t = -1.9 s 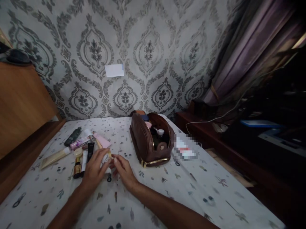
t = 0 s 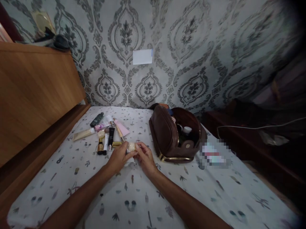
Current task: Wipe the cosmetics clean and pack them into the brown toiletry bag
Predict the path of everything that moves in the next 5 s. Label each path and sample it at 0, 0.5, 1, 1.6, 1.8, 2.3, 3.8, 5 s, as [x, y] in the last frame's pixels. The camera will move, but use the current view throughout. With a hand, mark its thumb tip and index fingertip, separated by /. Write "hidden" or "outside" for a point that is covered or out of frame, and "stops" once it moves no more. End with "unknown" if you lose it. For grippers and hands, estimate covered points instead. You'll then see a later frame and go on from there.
white wet wipe: [129, 161] [128, 153] [124, 143] [127, 160] [129, 161] [131, 163] [108, 138] [121, 143]
small cream jar with yellow lid: [131, 148] [133, 144] [125, 154] [157, 129] [186, 110] [181, 121] [179, 124] [179, 124]
small cream jar with yellow lid: [101, 134] [101, 134] [101, 134] [101, 134] [101, 134] [101, 134] hidden [127, 142]
left hand: [135, 150]/[129, 151] [132, 146]/[129, 137] [128, 140]/[127, 136] [135, 146]/[132, 157] [137, 146]/[133, 155] [140, 150]/[136, 160] [108, 129]/[110, 133] [126, 144]/[126, 136]
right hand: [136, 145]/[134, 147] [134, 147]/[138, 140] [126, 160]/[128, 149] [160, 134]/[158, 123] [188, 109]/[186, 106] [181, 121]/[183, 119] [132, 153]/[139, 162] [133, 150]/[128, 147]

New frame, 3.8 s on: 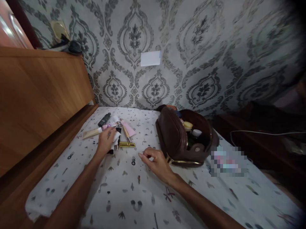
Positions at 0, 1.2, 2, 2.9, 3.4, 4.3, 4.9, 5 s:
white wet wipe: [116, 138] [128, 143] [142, 151] [132, 155] [131, 157] [129, 154] [134, 156] [133, 156]
small cream jar with yellow lid: hidden [134, 142] hidden [136, 151] stops
left hand: [115, 129]/[117, 133] [133, 145]/[133, 137] [141, 154]/[145, 148] [137, 143]/[135, 150] [137, 144]/[135, 150] [132, 140]/[132, 145] [139, 148]/[139, 151] [138, 147]/[138, 152]
right hand: [139, 153]/[146, 163] [141, 151]/[135, 147] [144, 152]/[141, 152] [136, 157]/[140, 147] [135, 158]/[138, 149] [135, 156]/[138, 147] [134, 159]/[138, 147] [134, 159]/[138, 146]

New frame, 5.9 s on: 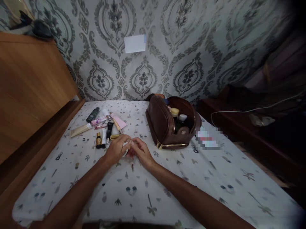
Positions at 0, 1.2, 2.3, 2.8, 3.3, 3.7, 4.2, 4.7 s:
white wet wipe: [126, 146] [131, 142] [124, 145] [127, 145] [129, 149] stops
small cream jar with yellow lid: [129, 146] hidden [128, 149] [142, 144] [178, 95] [173, 100] [171, 103] [171, 104]
left hand: [131, 141]/[131, 143] [133, 144]/[133, 136] [125, 135]/[126, 137] [126, 134]/[126, 137] [129, 137]/[130, 139] [130, 138]/[130, 141] [132, 141]/[132, 142] [134, 141]/[134, 144]
right hand: [131, 142]/[130, 143] [130, 144]/[134, 142] [130, 150]/[125, 145] [141, 151]/[137, 141] [175, 98]/[177, 95] [172, 103]/[173, 103] [170, 104]/[171, 105] [169, 104]/[170, 104]

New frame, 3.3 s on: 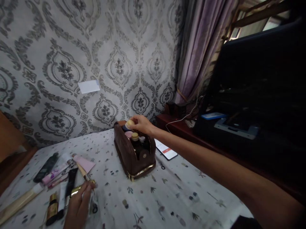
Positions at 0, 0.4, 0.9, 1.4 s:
small cream jar with yellow lid: [130, 124] [129, 127] [129, 130] [129, 131]
left hand: [90, 185]/[95, 185] [92, 186]/[96, 188] [96, 189]/[98, 189] [97, 188]/[100, 190]
right hand: [128, 127]/[129, 124] [129, 130]/[130, 130] stops

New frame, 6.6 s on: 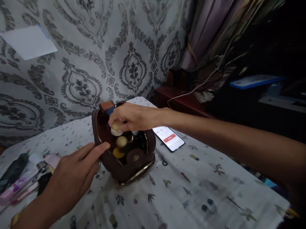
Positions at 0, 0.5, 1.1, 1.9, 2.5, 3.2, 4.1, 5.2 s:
white wet wipe: hidden hidden hidden hidden [103, 179] [99, 197] [93, 201] hidden
left hand: [98, 158]/[109, 145] [96, 157]/[110, 145] [89, 161]/[95, 141] [89, 172]/[92, 158] [107, 166]/[106, 150] [99, 178]/[102, 165] [92, 186]/[99, 178] [35, 190]/[47, 182]
right hand: [118, 129]/[112, 128] [117, 151]/[114, 149] [119, 143]/[117, 150] [120, 129]/[111, 139] [146, 113]/[138, 112] [143, 155]/[125, 163] [159, 172]/[158, 194] unknown

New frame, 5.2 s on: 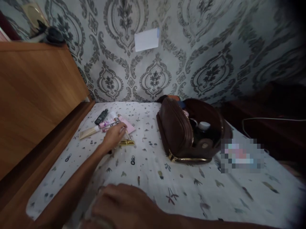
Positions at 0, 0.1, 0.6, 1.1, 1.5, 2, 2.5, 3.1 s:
white wet wipe: hidden hidden hidden hidden hidden [126, 161] [139, 162] [138, 164]
amber and gold bottle with black cap: [106, 145] [106, 145] [106, 145] [106, 145] [105, 150] [130, 172] [133, 174] [151, 159]
left hand: [124, 129]/[127, 129] [113, 125]/[115, 125] [107, 131]/[108, 130] [99, 124]/[100, 125] [110, 142]/[107, 140] [132, 155]/[129, 159] [151, 160]/[140, 169] [141, 149]/[141, 149]
right hand: [95, 216]/[94, 217] [112, 196]/[108, 201] [134, 172]/[130, 173] [135, 171]/[131, 172] [134, 172]/[130, 172] [130, 180]/[128, 170] [130, 183]/[131, 176] [146, 166]/[148, 158]

